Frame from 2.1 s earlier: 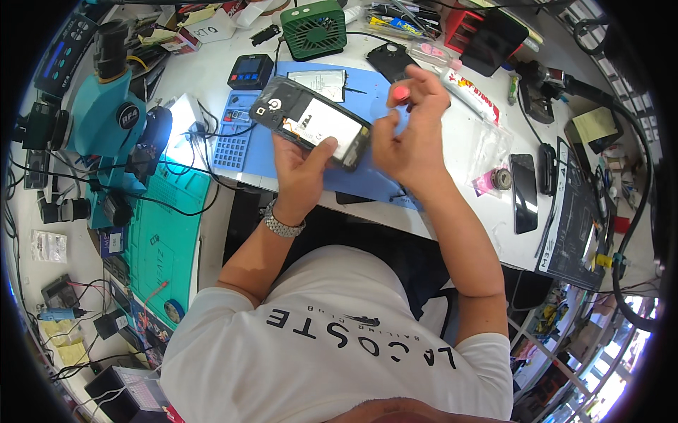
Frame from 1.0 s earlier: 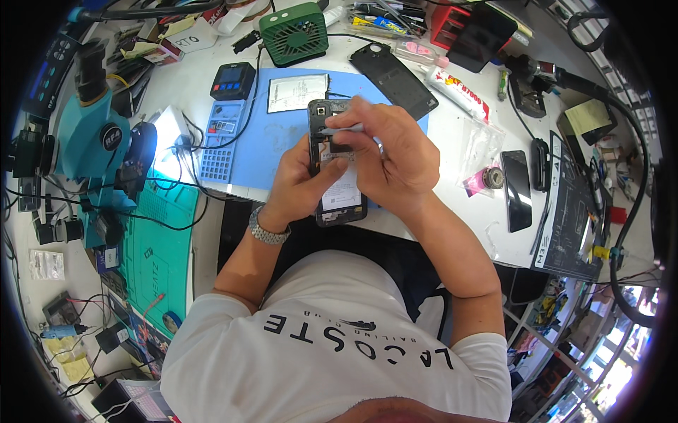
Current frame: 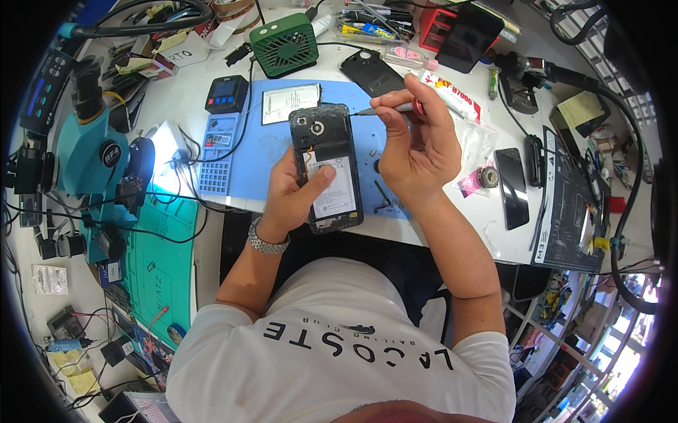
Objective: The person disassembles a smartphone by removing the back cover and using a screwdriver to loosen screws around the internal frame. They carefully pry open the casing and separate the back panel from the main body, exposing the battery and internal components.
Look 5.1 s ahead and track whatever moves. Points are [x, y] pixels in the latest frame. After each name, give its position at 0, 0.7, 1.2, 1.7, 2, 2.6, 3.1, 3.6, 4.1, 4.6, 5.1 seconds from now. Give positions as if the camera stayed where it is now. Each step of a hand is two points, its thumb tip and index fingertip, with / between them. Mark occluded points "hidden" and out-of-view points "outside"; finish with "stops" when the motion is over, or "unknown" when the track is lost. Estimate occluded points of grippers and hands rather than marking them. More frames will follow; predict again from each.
silver screwdriver with red cap: [390, 109] [383, 112] [375, 111] [377, 115] [389, 113] [378, 121] [382, 112] [387, 113] [380, 114] [373, 116] [368, 118]
right hand: [386, 107]/[404, 78] [378, 109]/[393, 85] [372, 113]/[369, 87] [366, 123]/[363, 97] [377, 114]/[385, 84] [371, 119]/[373, 94] [368, 118]/[371, 90] [375, 117]/[393, 80] [367, 128]/[357, 107] [364, 123]/[357, 100] [361, 125]/[354, 102]

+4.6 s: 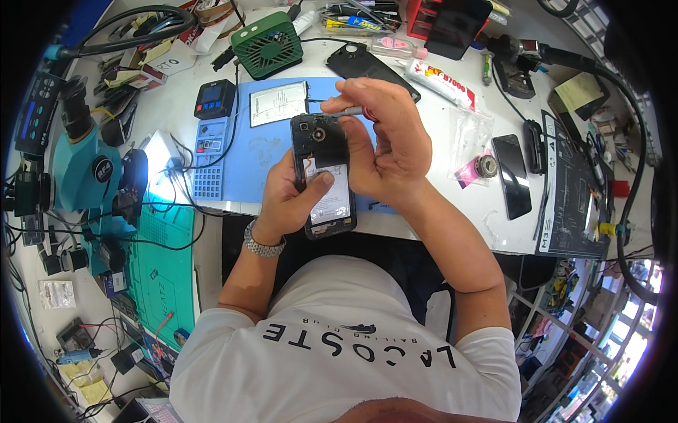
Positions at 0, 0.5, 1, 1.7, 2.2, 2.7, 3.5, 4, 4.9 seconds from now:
smartphone with exposed battery: [324, 177] [324, 176] [322, 171] [284, 53] [327, 69] [317, 78] [277, 80] stops
silver screwdriver with red cap: [352, 111] [348, 113] [379, 101] [390, 76] stops
thin metal pry tool: hidden hidden hidden hidden hidden [378, 14] [425, 107] [417, 113] [414, 128]
left hand: [330, 176]/[327, 147] [331, 175]/[328, 148] [326, 171]/[323, 143] [244, 45]/[304, 26] [349, 80]/[309, 33] [335, 77]/[329, 66] [265, 56]/[269, 55] [266, 57]/[268, 57] [269, 60]/[268, 66]
right hand: [348, 119]/[336, 95] [346, 121]/[334, 98] [362, 108]/[378, 73] [396, 80]/[389, 65] [387, 27]/[393, 21] [397, 38]/[408, 36] [362, 99]/[379, 87] [353, 107]/[370, 97] [348, 112]/[366, 112]

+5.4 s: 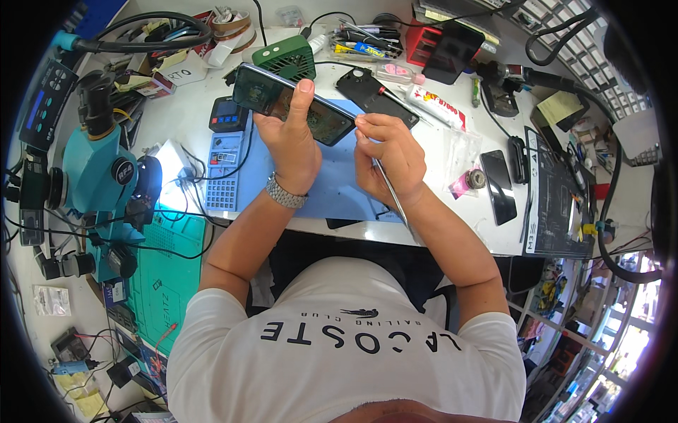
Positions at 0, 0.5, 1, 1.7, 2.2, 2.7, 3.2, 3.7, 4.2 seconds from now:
smartphone with exposed battery: [296, 105] [298, 105] [300, 105] [308, 103] [324, 106] [333, 116] [354, 133] [359, 137] [359, 137]
thin metal pry tool: [388, 185] [422, 148] [424, 147] [390, 154] [379, 144] [369, 149] [398, 138] [420, 117] [442, 109]
left hand: [306, 85]/[282, 79] [311, 84]/[287, 79] [300, 86]/[293, 87] [316, 88]/[303, 86] [346, 100]/[321, 83] [326, 86]/[333, 88] [360, 106]/[351, 113] [370, 116]/[355, 117] [380, 139]/[358, 113]
right hand: [361, 135]/[366, 141] [361, 130]/[374, 129] [364, 133]/[378, 131] [359, 132]/[360, 128] [358, 147]/[366, 144] [361, 138]/[371, 127] [379, 127]/[384, 87] [391, 110]/[392, 97] [396, 105]/[394, 101]

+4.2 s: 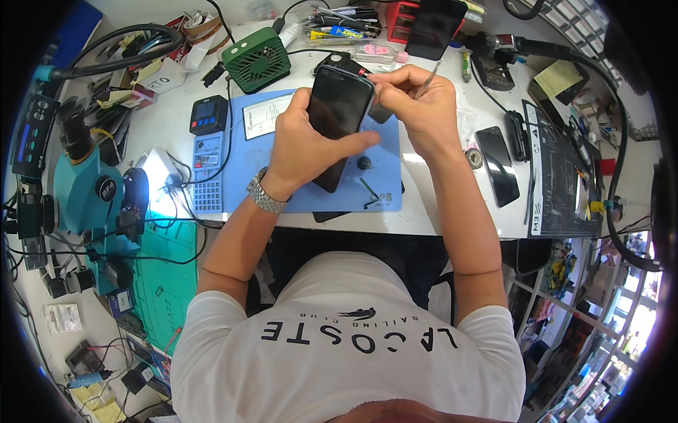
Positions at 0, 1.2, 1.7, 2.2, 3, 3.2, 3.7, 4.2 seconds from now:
smartphone with exposed battery: [337, 125] [291, 91] [303, 96] [302, 98] [311, 112] [315, 114] [303, 95] [274, 82]
thin metal pry tool: [425, 86] [397, 65] [401, 68] [404, 67] [429, 66] [433, 67] [397, 83] [383, 69]
left hand: [360, 124]/[335, 99] [302, 87]/[283, 58] [317, 98]/[299, 64] [313, 104]/[297, 67] [323, 122]/[307, 85] [325, 128]/[311, 88] [316, 101]/[306, 79] [299, 81]/[307, 60]
right hand: [373, 86]/[371, 82] [346, 92]/[366, 90] [346, 95]/[381, 100] [347, 92]/[382, 99] [361, 96]/[395, 88] [361, 101]/[399, 90] [347, 101]/[377, 90] [352, 96]/[355, 92]

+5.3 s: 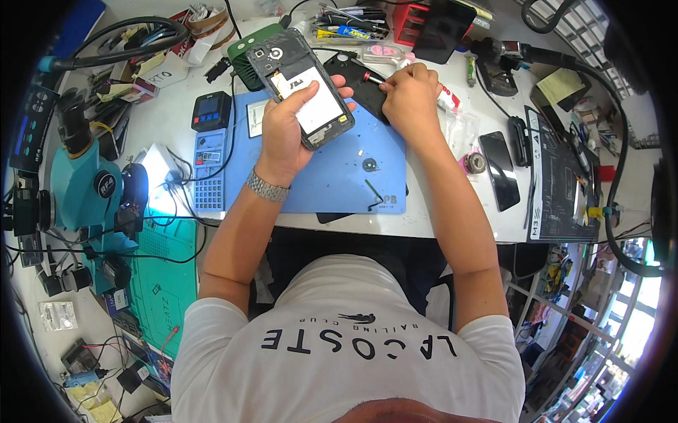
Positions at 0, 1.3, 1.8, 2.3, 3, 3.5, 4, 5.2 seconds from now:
smartphone with exposed battery: [300, 90] [298, 90] [298, 90] [284, 84] [274, 85] [276, 85] [288, 87] [288, 89]
silver screwdriver with red cap: [379, 82] [360, 112] [356, 104] [367, 94] [344, 115] [395, 87] [378, 98] [360, 114]
left hand: [312, 84]/[328, 73] [313, 85]/[325, 73] [315, 86]/[325, 75] [303, 80]/[307, 65] [280, 75]/[290, 56] [289, 76]/[297, 59] [301, 78]/[315, 65] [301, 80]/[314, 65]
right hand: [386, 84]/[389, 82] [353, 112]/[359, 86] [357, 108]/[363, 68] [365, 101]/[367, 56] [352, 123]/[342, 94] [375, 93]/[416, 65] [350, 110]/[397, 67] [349, 120]/[361, 95]

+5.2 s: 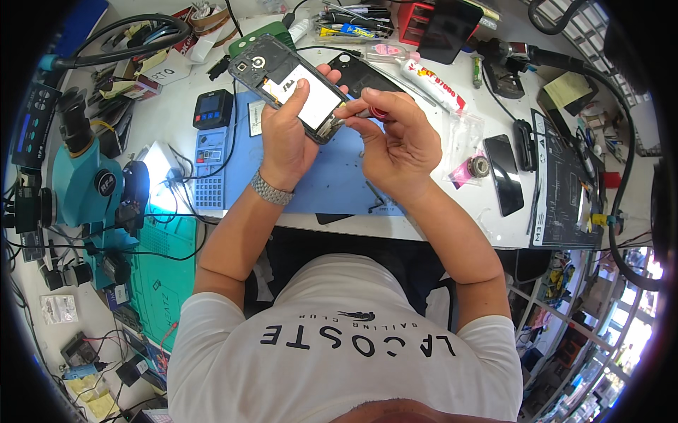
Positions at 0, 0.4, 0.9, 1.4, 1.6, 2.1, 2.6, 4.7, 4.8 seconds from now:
smartphone with exposed battery: [289, 89] [288, 89] [288, 89] [286, 88] [287, 88] [278, 85] [271, 86] [319, 92] [323, 94]
silver screwdriver with red cap: [360, 115] [357, 111] [353, 107] [352, 104] [355, 106] [378, 89] [346, 100] [350, 94] [350, 94]
left hand: [302, 79]/[316, 65] [303, 80]/[316, 63] [302, 79]/[316, 67] [302, 79]/[316, 66] [301, 78]/[313, 64] [294, 77]/[301, 59] [283, 76]/[290, 56] [294, 80]/[329, 68] [308, 86]/[330, 66]
right hand: [349, 121]/[361, 96] [351, 120]/[357, 90] [344, 120]/[362, 72] [340, 122]/[362, 69] [335, 125]/[365, 69] [360, 110]/[408, 52] [363, 139]/[356, 98] [361, 96]/[379, 55] [364, 95]/[385, 51]

